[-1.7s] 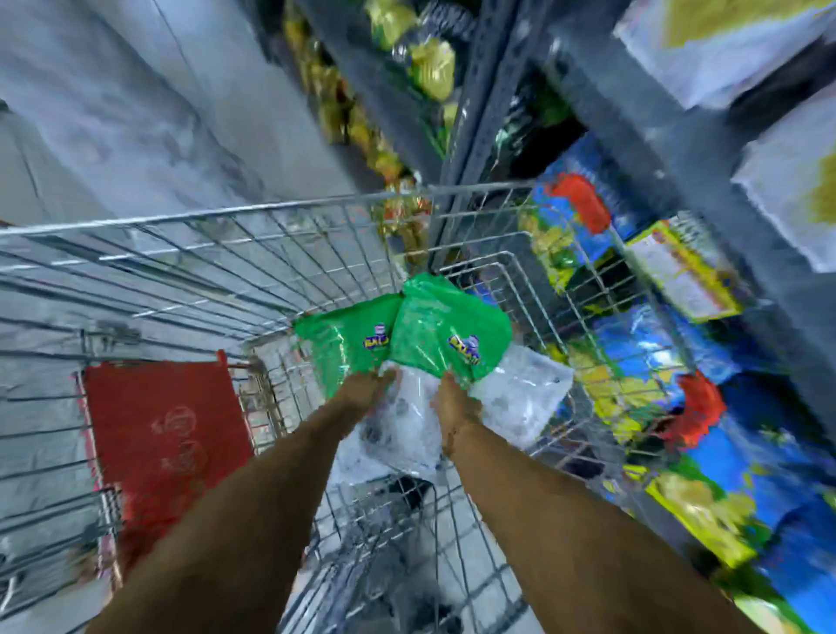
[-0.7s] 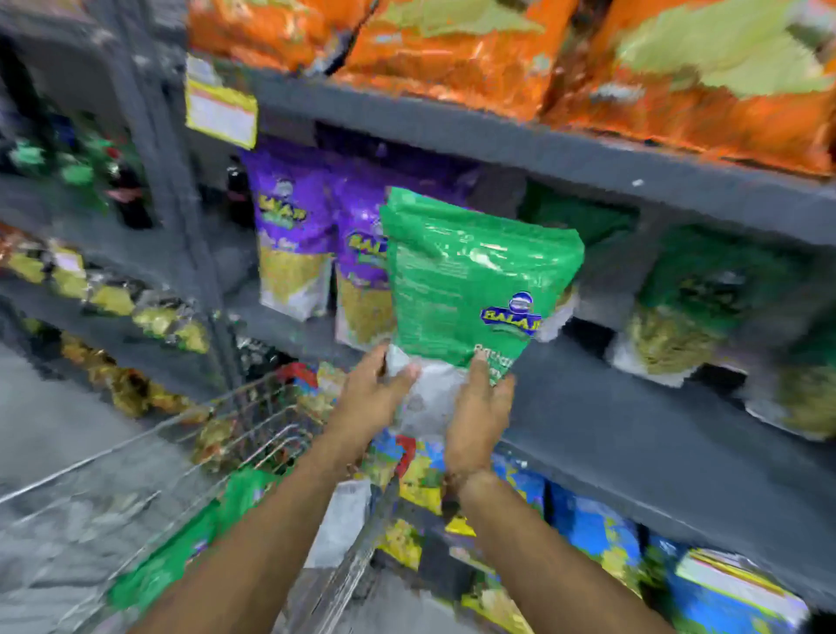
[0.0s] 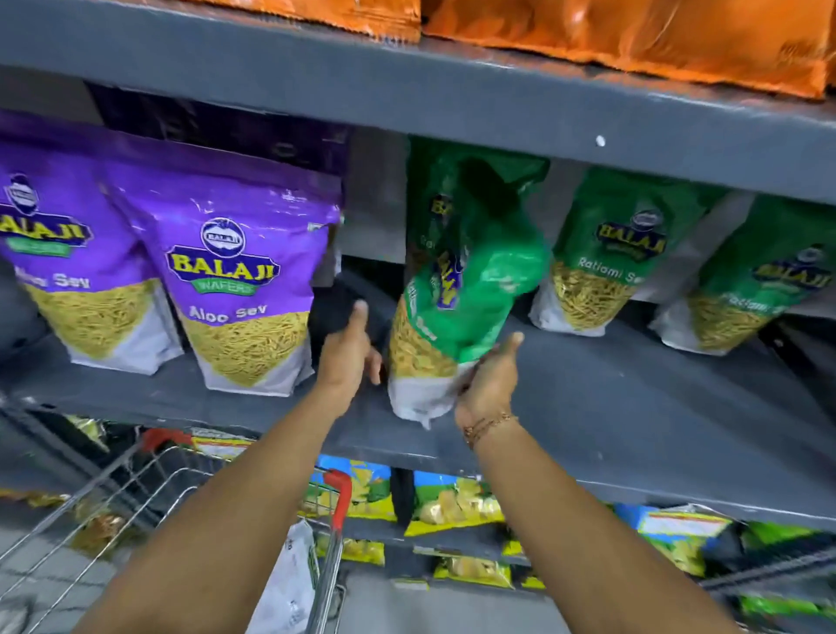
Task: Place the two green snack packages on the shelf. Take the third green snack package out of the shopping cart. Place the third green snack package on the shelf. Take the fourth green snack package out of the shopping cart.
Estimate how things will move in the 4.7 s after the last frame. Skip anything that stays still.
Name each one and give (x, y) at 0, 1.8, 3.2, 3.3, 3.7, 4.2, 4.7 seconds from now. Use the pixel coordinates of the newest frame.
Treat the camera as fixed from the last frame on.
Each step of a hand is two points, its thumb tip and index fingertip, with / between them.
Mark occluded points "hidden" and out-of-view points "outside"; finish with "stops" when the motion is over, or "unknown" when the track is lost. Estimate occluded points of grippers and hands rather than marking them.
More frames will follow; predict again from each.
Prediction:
green Balaji snack package: (457, 303) (429, 305) stops
green Balaji snack package: (285, 586) (110, 591) (629, 337) (622, 330) (672, 328) stops
left hand: (368, 306)/(383, 346) (97, 627)/outside (550, 330)/(566, 361) (564, 333)/(568, 349) (625, 367)/(598, 386) (266, 499)/(304, 525) outside
right hand: (509, 337)/(478, 342) (177, 541)/(193, 525) (722, 367)/(674, 369) (724, 375)/(665, 375) (718, 350)/(655, 340) (365, 468)/(353, 507) outside

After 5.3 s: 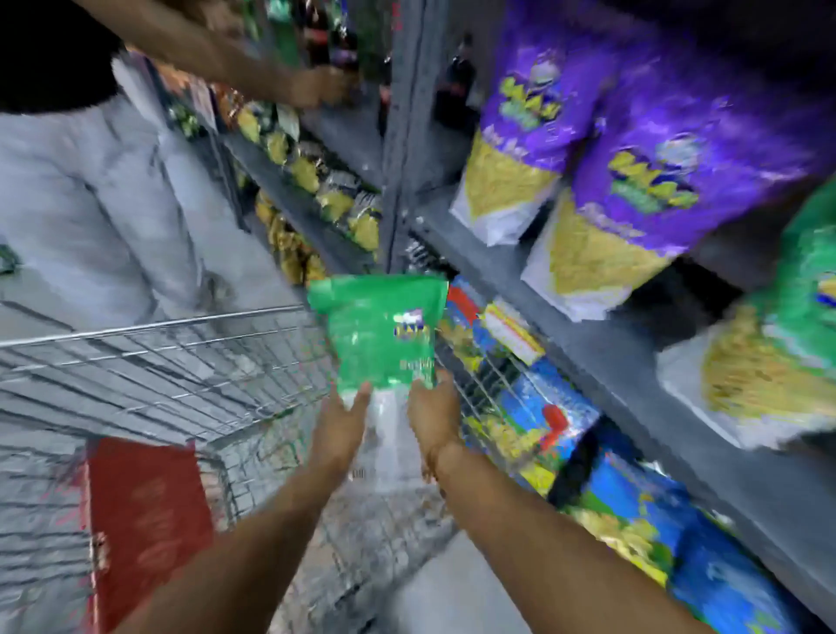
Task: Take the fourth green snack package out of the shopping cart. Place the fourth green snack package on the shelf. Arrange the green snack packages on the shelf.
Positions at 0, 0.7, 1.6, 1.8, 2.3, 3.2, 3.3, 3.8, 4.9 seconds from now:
green Balaji snack package: (781, 333) (781, 333) (781, 333) (781, 333) (781, 333) outside outside (835, 330) (835, 330)
green Balaji snack package: (383, 373) outside outside outside outside outside outside outside outside
left hand: (373, 380)/(364, 388) outside outside outside outside (823, 308)/(794, 298) (829, 322)/(791, 305) outside outside
right hand: (418, 382)/(422, 373) outside outside outside outside outside outside outside outside

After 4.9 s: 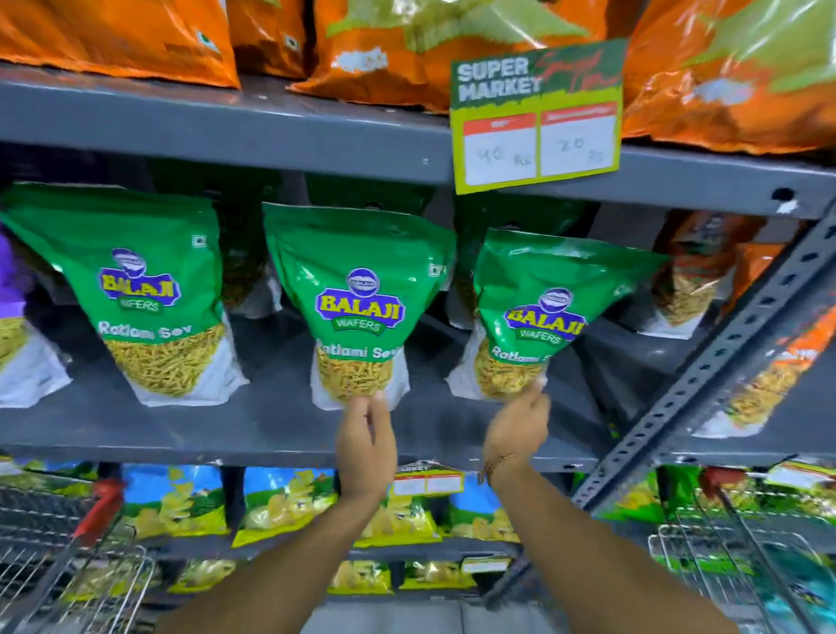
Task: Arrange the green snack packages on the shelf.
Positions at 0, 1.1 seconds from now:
left hand: (401, 383)/(396, 414) (526, 341)/(493, 331)
right hand: (547, 369)/(515, 381) (581, 338)/(547, 339)

